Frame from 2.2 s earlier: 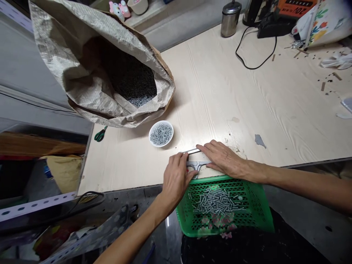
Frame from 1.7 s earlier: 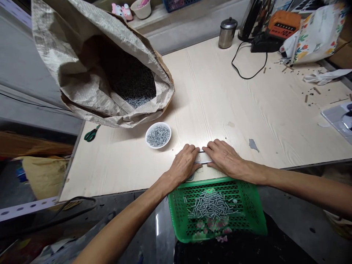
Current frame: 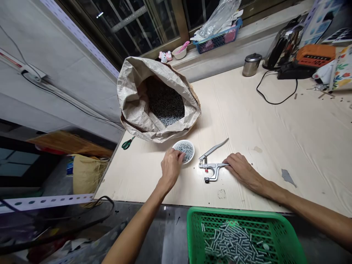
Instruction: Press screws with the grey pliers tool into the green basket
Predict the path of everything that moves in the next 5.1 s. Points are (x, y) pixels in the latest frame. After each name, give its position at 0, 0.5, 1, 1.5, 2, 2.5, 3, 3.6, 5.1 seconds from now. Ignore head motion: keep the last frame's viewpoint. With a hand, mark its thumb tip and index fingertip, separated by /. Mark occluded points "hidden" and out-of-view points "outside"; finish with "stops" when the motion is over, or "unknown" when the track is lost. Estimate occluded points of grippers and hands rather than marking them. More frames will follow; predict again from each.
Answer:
grey metal press pliers: (212, 162) (212, 162) (212, 162) (214, 155) (217, 157) (218, 158) (218, 162) (223, 166) (225, 180)
small silver screw: hidden hidden hidden hidden hidden hidden (208, 171) (212, 175) (214, 188)
left hand: (184, 153)/(183, 158) (184, 149)/(184, 153) (211, 184)/(215, 183) (226, 190)/(230, 186) (229, 178)/(234, 175) (225, 173)/(228, 174) (211, 169)/(209, 171) (213, 174)/(212, 175) (216, 187)/(215, 191)
right hand: (226, 165)/(223, 166) (226, 164)/(223, 166) (225, 162)/(222, 162) (224, 139)/(220, 143) (228, 141)/(224, 145) (229, 141)/(222, 141) (228, 142)/(226, 145) (235, 144)/(233, 147) (238, 192)/(242, 164)

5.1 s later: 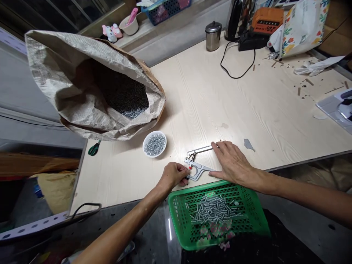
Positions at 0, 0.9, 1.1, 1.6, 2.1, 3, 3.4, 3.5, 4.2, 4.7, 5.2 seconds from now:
grey metal press pliers: (199, 163) (201, 163) (203, 160) (196, 150) (184, 156) (188, 144) (190, 139) stops
left hand: (191, 171)/(190, 175) (200, 170)/(197, 163) (205, 166)/(205, 150) (196, 153)/(194, 152) (170, 165)/(172, 169) (179, 169)/(177, 173) (173, 181)/(169, 184) (174, 182)/(173, 178) (149, 159)/(151, 157) (150, 151)/(153, 152) (152, 151)/(156, 149)
right hand: (210, 171)/(210, 145) (210, 167)/(208, 156) (207, 164)/(203, 153) (199, 149)/(201, 148) (195, 157)/(196, 157) (198, 145)/(199, 146) (200, 141)/(201, 142) stops

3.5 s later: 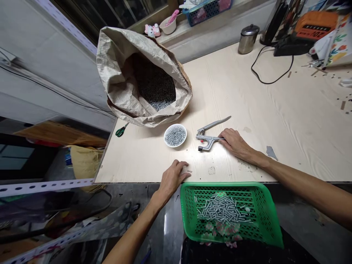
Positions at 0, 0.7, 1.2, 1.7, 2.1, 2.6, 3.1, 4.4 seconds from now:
grey metal press pliers: (209, 136) (207, 136) (208, 135) (208, 135) (205, 139) (203, 140) (204, 146) (214, 146)
small silver screw: hidden hidden hidden hidden (196, 150) (197, 152) (198, 159) hidden
left hand: (188, 172)/(187, 168) (170, 146)/(171, 145) (170, 139)/(172, 141) (173, 140)/(176, 139) (197, 148)/(195, 151) (200, 151)/(197, 154) (205, 159)/(195, 162) (214, 150)/(213, 145)
right hand: (219, 139)/(219, 141) (217, 140)/(218, 142) (217, 139)/(217, 141) (217, 138)/(217, 141) (218, 141)/(217, 144) (218, 142)/(215, 146) (213, 155)/(210, 140) (219, 148)/(220, 145)

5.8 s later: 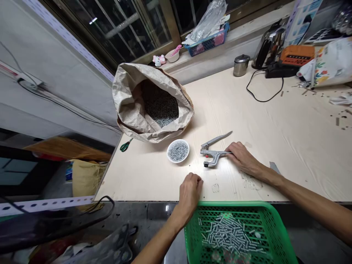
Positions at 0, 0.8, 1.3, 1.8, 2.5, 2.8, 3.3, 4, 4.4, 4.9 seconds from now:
grey metal press pliers: (213, 150) (210, 154) (210, 154) (210, 154) (207, 156) (208, 155) (208, 160) (207, 162) (211, 161) (218, 161)
small silver screw: hidden hidden hidden hidden (203, 169) (204, 168) (204, 175) (204, 176) hidden hidden
left hand: (200, 182)/(201, 185) (180, 145)/(184, 147) (184, 146)/(185, 146) (182, 145)/(185, 145) (204, 167)/(202, 169) (207, 167)/(203, 170) (209, 173)/(202, 177) (210, 175)/(203, 178) (214, 170)/(210, 164) (220, 162)/(218, 162)
right hand: (227, 154)/(225, 156) (222, 157)/(221, 159) (222, 156)/(222, 159) (222, 156)/(221, 158) (224, 158)/(219, 162) (225, 157)/(221, 161) (221, 159)/(222, 163) (223, 167)/(214, 149) (222, 166)/(219, 155) (222, 160)/(225, 161)

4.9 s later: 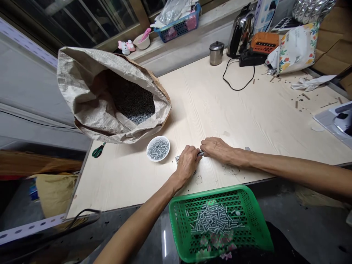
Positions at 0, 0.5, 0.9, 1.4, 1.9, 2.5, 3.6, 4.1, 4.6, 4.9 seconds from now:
grey metal press pliers: (200, 154) (189, 159) (189, 156) (191, 153) (190, 153) (189, 153) (187, 156) (188, 157) (187, 160) (189, 160)
small silver screw: hidden hidden hidden hidden hidden (162, 154) (183, 168) (185, 172) (187, 174) (188, 175)
left hand: (201, 155)/(199, 155) (180, 159)/(182, 153) (180, 177)/(186, 170) (187, 193)/(192, 188) (149, 149)/(149, 150) (163, 154)/(164, 156) (184, 167)/(184, 170) (186, 170)/(185, 174) unknown
right hand: (203, 152)/(206, 153) (202, 159)/(200, 156) (201, 155)/(201, 158) (202, 153)/(202, 156) (201, 153)/(201, 155) (201, 152)/(201, 155) (203, 153)/(204, 157) (199, 155)/(202, 157) (187, 140)/(188, 143) (190, 144)/(188, 145)

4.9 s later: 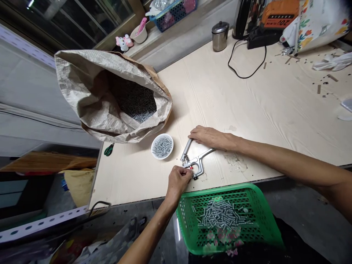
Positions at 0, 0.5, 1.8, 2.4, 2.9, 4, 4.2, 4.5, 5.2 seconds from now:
grey metal press pliers: (193, 157) (194, 159) (196, 158) (205, 152) (207, 151) (192, 162) stops
left hand: (191, 171)/(190, 179) (196, 172)/(193, 179) (195, 171)/(194, 178) (210, 155)/(205, 139) (211, 151)/(207, 155) (180, 171)/(180, 174) (180, 179)/(182, 181) (167, 168)/(169, 165) (161, 149)/(163, 148)
right hand: (194, 141)/(192, 142) (194, 137)/(192, 140) (208, 158)/(203, 146) (213, 158)/(204, 143) (207, 151)/(213, 150) (206, 137)/(204, 141) stops

